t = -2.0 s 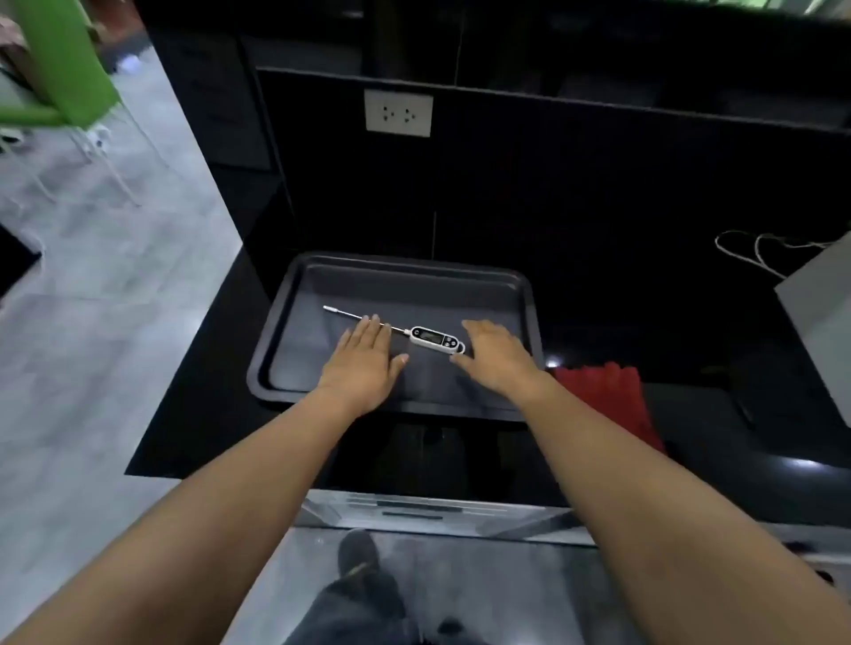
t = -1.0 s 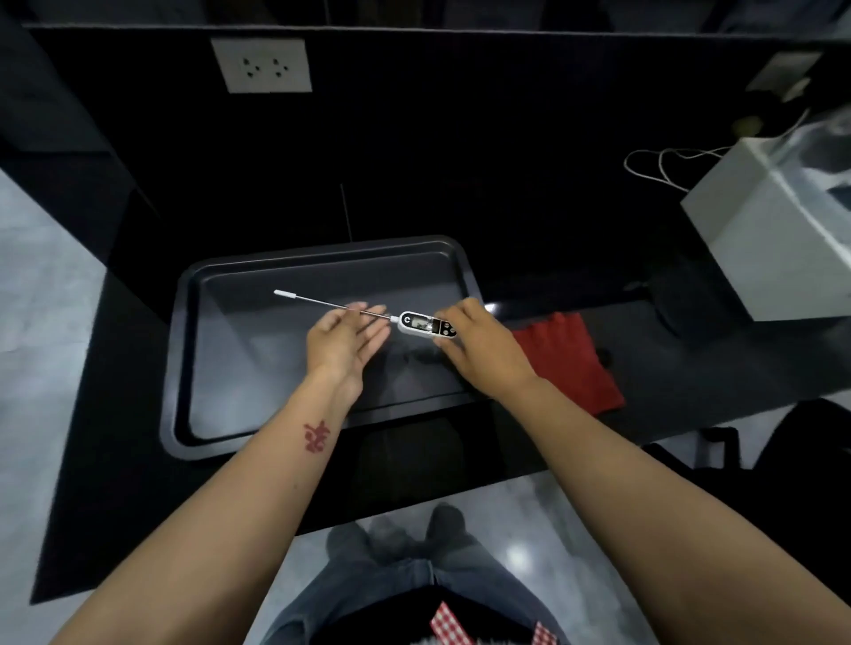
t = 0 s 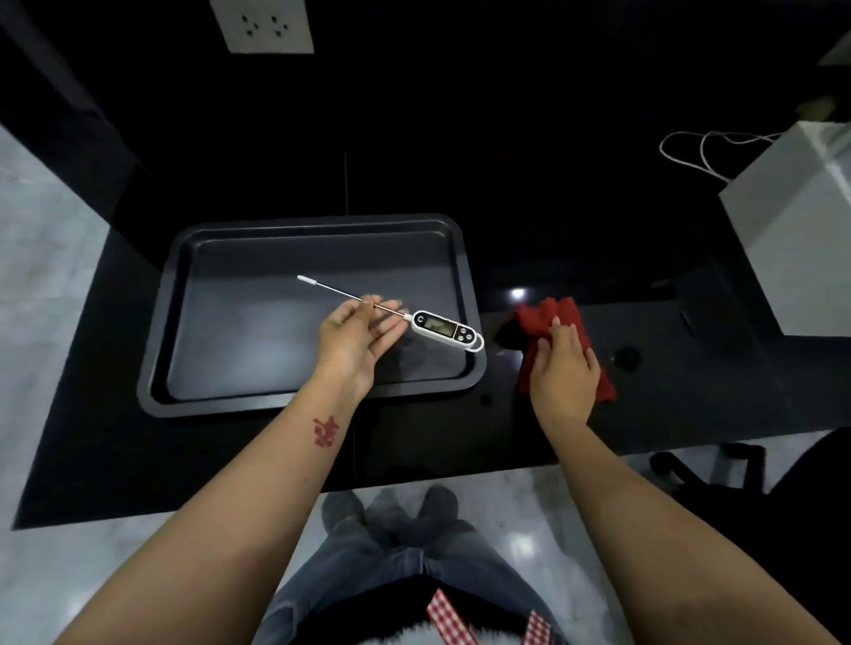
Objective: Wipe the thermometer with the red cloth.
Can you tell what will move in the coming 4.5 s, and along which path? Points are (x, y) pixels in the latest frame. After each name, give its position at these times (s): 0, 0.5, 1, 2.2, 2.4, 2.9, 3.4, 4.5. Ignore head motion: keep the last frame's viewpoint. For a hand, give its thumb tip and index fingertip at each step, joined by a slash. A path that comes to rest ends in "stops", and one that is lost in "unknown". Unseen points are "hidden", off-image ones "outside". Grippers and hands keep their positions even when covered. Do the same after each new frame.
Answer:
white digital probe thermometer: (411, 319) (353, 298) (313, 297) (331, 292) (353, 294) stops
red cloth: (558, 339) (394, 301) (345, 319) (359, 323) (384, 330) (393, 328) (375, 330) (380, 333)
left hand: (368, 301)/(380, 302) (307, 283)/(319, 284) (261, 268)/(265, 270) (268, 249)/(272, 248) (266, 237)/(270, 241) (262, 231)/(263, 233) (282, 225)/(280, 228) (283, 239)/(284, 238)
right hand: (548, 340)/(549, 326) (413, 283)/(416, 288) (357, 296)/(356, 296) (350, 296)/(372, 295) (382, 275)/(391, 291) (391, 267)/(397, 291) (367, 265)/(364, 292) (366, 268)/(375, 305)

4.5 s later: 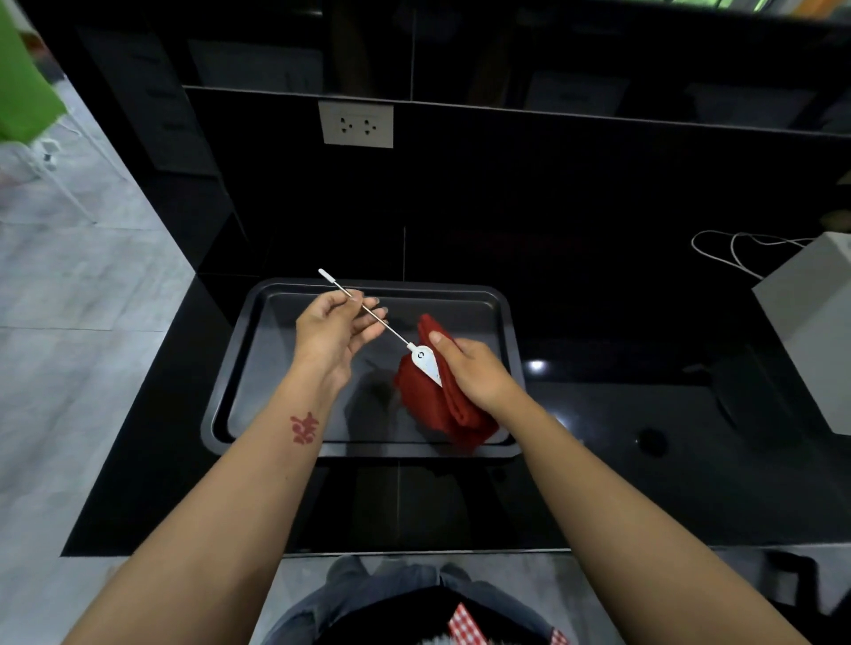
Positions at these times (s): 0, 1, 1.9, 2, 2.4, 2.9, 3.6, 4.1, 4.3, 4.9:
white digital probe thermometer: (415, 350) (419, 343) (401, 330) (396, 328) (417, 338) (416, 332) (409, 327) (414, 331) (415, 333) (422, 335)
red cloth: (440, 392) (447, 390) (433, 374) (442, 378) (432, 372) (438, 370) (452, 377) (443, 376) stops
left hand: (359, 299)/(361, 298) (373, 287)/(368, 293) (349, 276)/(342, 285) (343, 273)/(336, 282) (372, 291)/(379, 289) (366, 284)/(367, 286) (357, 285)/(360, 281) (370, 282)/(369, 284) (371, 283)/(368, 287) (377, 284)/(380, 286)
right hand: (431, 331)/(431, 365) (441, 328)/(430, 348) (423, 330)/(435, 354) (430, 333)/(443, 360) (423, 327)/(433, 350) (428, 327)/(442, 350) (448, 322)/(443, 344) (437, 319)/(427, 340) stops

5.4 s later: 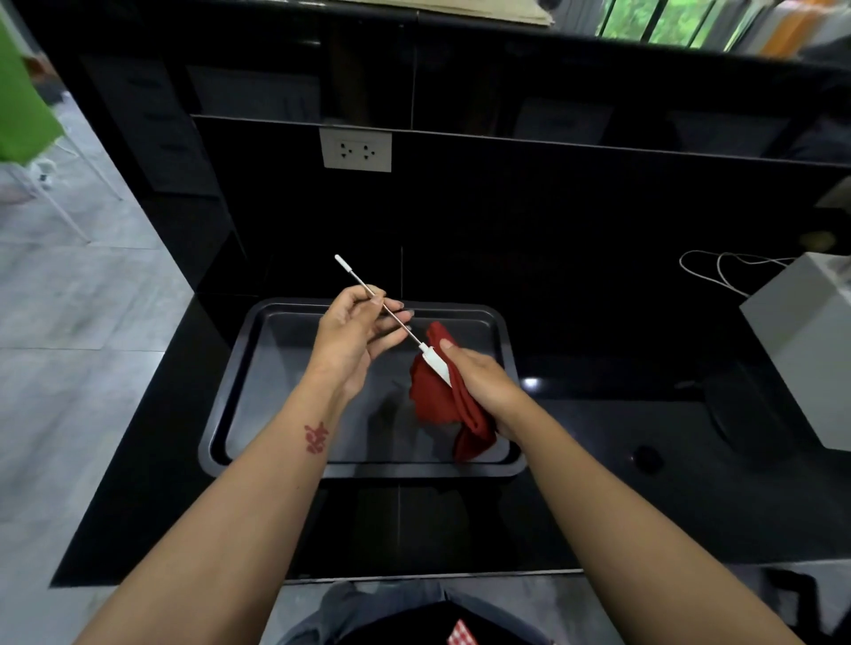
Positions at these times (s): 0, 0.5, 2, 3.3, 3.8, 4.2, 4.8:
white digital probe thermometer: (425, 348) (416, 329) (456, 351) (427, 357) (406, 376) (431, 378) (447, 373)
red cloth: (447, 398) (452, 380) (500, 351) (522, 361) (504, 374) (506, 342) (481, 360)
left hand: (380, 297)/(385, 297) (414, 304)/(413, 316) (443, 361)/(435, 376) (409, 360)/(406, 378) (382, 372)/(383, 390) (416, 391)/(409, 396) (436, 393)/(427, 396)
right hand: (439, 341)/(429, 358) (455, 332)/(446, 351) (502, 312)/(490, 324) (544, 314)/(526, 327) (498, 340)/(495, 347) (515, 306)/(501, 309) (485, 319)/(472, 326)

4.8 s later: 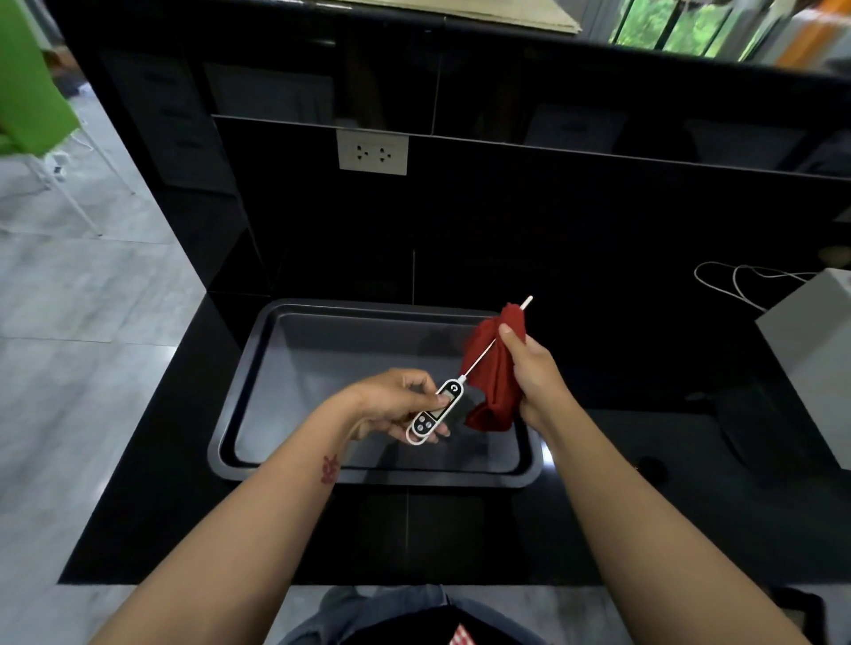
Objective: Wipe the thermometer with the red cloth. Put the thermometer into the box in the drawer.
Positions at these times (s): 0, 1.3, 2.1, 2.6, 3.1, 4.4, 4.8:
white digital probe thermometer: (460, 382) (485, 384) (461, 382) (425, 376) (412, 411) stops
red cloth: (495, 370) (551, 413) (558, 421) (580, 444) stops
left hand: (448, 401)/(439, 404) (481, 398)/(468, 406) (461, 398)/(455, 398) (446, 391)/(448, 397) (411, 411)/(400, 374) (391, 615)/(363, 553) outside/(359, 618)
right hand: (499, 327)/(485, 334) (550, 381)/(555, 384) (573, 428)/(583, 396) (436, 426)/(448, 382) (447, 425)/(441, 389) (518, 569)/(536, 516) (521, 571)/(540, 524)

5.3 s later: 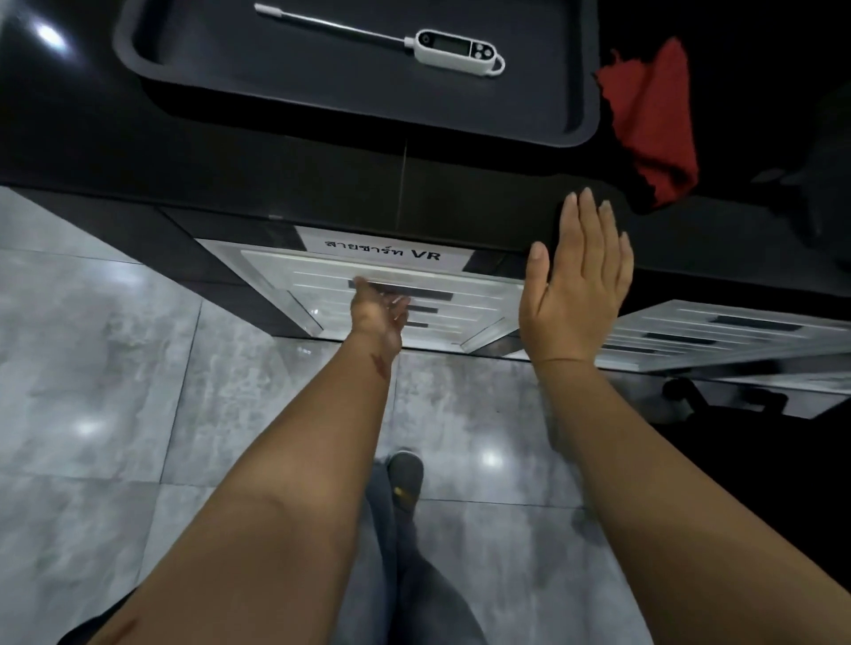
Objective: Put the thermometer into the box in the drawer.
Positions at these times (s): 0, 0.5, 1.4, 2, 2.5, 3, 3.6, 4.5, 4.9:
white drawer: (399, 287) (388, 313) (393, 347) stops
clear plastic blister case: hidden (389, 290) (389, 290) (397, 352) (402, 364) (412, 340) (395, 128) outside outside
white backing card with barcode: hidden (399, 291) (399, 291) (396, 360) (401, 370) (418, 347) (399, 147) (321, 58) (321, 58)
left hand: (361, 276)/(389, 285) (341, 328)/(389, 327) (288, 352)/(232, 337) (376, 362)/(367, 309) (371, 345)/(366, 341) (405, 309)/(376, 291) (371, 120)/(370, 154) outside outside
right hand: (549, 240)/(583, 199) (548, 242)/(582, 196) (450, 353)/(452, 319) (429, 373)/(438, 316) (431, 369)/(438, 354) (427, 354)/(463, 349) (387, 157)/(404, 155) outside (449, 33)/outside

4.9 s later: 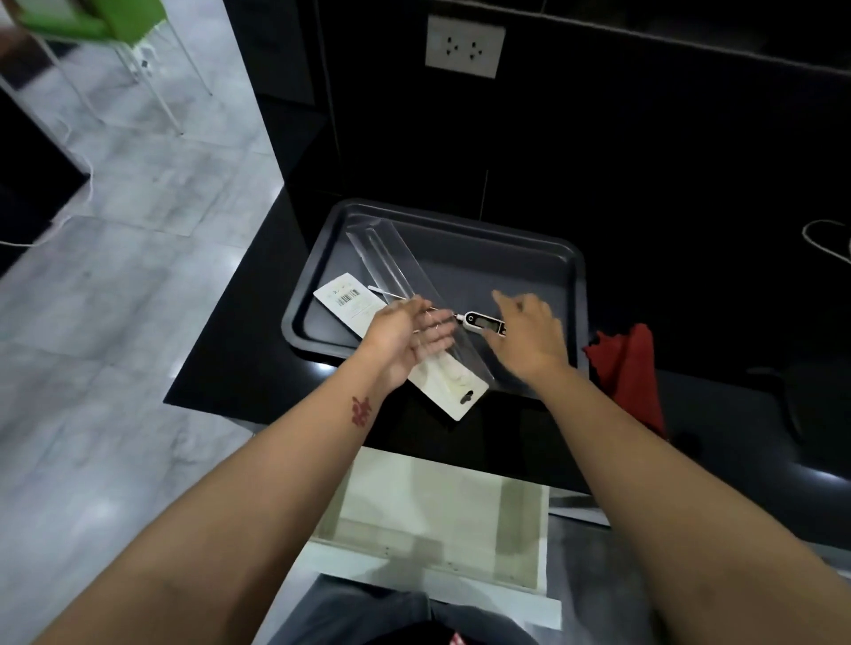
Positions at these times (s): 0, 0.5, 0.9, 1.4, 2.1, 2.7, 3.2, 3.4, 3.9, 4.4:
white digital probe thermometer: (463, 318) (468, 273) (424, 304) (393, 318) (286, 304) (316, 286) (338, 287) (340, 287) (365, 298) (413, 318)
clear plastic blister case: (412, 303) (406, 300) (388, 305) (369, 305) (264, 296) (299, 285) (317, 281) (319, 280) (328, 286) (375, 310)
white backing card with barcode: (410, 352) (410, 352) (410, 352) (410, 352) (403, 343) (472, 317) (525, 362) (530, 360) (527, 356) (536, 363)
left hand: (422, 301)/(432, 309) (410, 299)/(421, 306) (404, 300)/(418, 308) (380, 302)/(399, 303) (307, 309)/(288, 293) (342, 291)/(333, 286) (364, 291)/(363, 290) (366, 291)/(363, 288) (395, 302)/(393, 297) (340, 271)/(381, 282)
right hand: (486, 327)/(498, 293) (479, 299)/(492, 285) (441, 330)/(448, 314) (426, 335)/(416, 310) (367, 335)/(404, 304) (453, 276)/(459, 298) (456, 323)/(496, 343) (462, 322)/(502, 334) (457, 314)/(497, 319) (480, 322)/(494, 342)

